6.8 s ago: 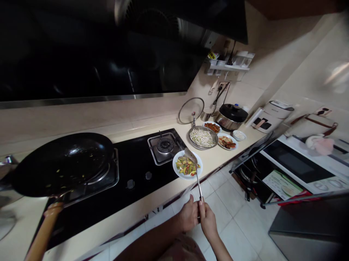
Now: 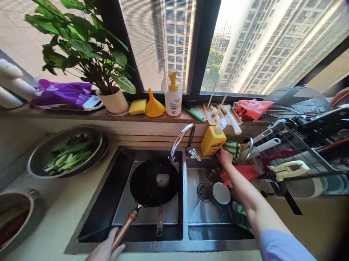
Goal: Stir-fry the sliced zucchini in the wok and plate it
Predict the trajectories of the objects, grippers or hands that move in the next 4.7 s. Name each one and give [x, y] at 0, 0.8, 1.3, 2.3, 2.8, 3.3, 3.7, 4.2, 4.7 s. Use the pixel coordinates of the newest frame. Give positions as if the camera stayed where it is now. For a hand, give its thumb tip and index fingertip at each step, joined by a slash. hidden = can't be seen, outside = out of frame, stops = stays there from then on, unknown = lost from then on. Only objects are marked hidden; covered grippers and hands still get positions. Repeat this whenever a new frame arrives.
black wok with wooden handle: hidden [152, 184] [148, 185] [143, 187] [145, 187] [146, 204] [144, 198] [154, 193] [150, 187]
metal spatula with wooden handle: [160, 210] [160, 210] [160, 210] hidden hidden [174, 208] [183, 206] [181, 199] [174, 199]
steel wool scrubber: hidden hidden [161, 219] [89, 235] outside [80, 227] [69, 221] [80, 248] [143, 207]
right hand: [218, 152]/[218, 150] [195, 161]/[193, 162] [176, 209]/[172, 211] [169, 189]/[165, 185] [171, 180]/[173, 178] [190, 227]/[180, 215] [195, 232]/[190, 216] [189, 217]/[188, 208] [178, 212]/[176, 205]

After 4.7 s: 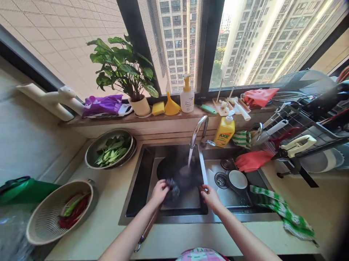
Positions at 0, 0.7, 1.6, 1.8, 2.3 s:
black wok with wooden handle: [176, 171] [176, 171] [167, 183] stops
metal spatula with wooden handle: [196, 183] [193, 193] [173, 203] [181, 193] [171, 186]
left hand: [169, 187]/[170, 190] [127, 226]/[125, 216] [153, 236]/[152, 242] [163, 230]/[161, 240] [165, 235]/[158, 246]
right hand: [202, 193]/[199, 188] [207, 153]/[212, 144] [186, 211]/[187, 212] [195, 212]/[195, 207] [178, 192]/[181, 190]

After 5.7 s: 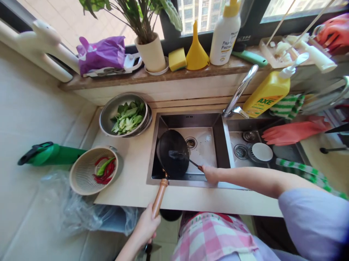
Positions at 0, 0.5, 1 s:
metal spatula with wooden handle: [190, 161] [185, 168] [188, 168]
right hand: [204, 183]/[205, 179] [203, 193]/[199, 188] [193, 177]/[195, 175]

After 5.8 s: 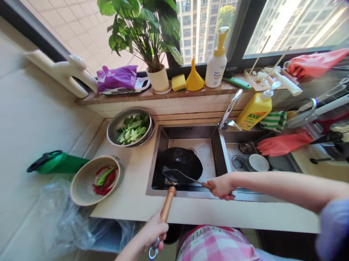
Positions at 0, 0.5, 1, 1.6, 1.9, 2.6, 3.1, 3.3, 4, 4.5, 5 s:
black wok with wooden handle: [179, 165] [189, 158] [191, 152] [188, 151] [188, 154] stops
metal spatula with wooden handle: [188, 178] [207, 154] [216, 150] [228, 144] [209, 154] [200, 165] [194, 162] [193, 159] [199, 152] [198, 166] hidden
left hand: [170, 228]/[170, 213] [175, 208]/[174, 199] [175, 192]/[174, 189] [215, 139]/[211, 139] [172, 173]/[169, 170] [162, 185]/[160, 182] stops
right hand: [217, 196]/[215, 193] [220, 155]/[217, 156] unknown

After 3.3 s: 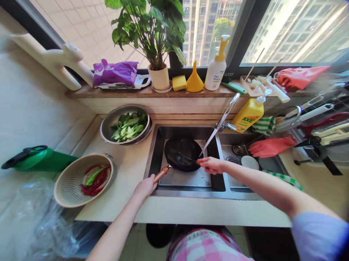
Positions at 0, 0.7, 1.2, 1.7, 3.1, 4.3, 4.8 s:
metal spatula with wooden handle: [189, 159] [195, 151] [194, 165] hidden [206, 164] [187, 161] [195, 158]
right hand: [202, 166]/[199, 162] [209, 163]/[202, 157] [206, 176]/[201, 168] unknown

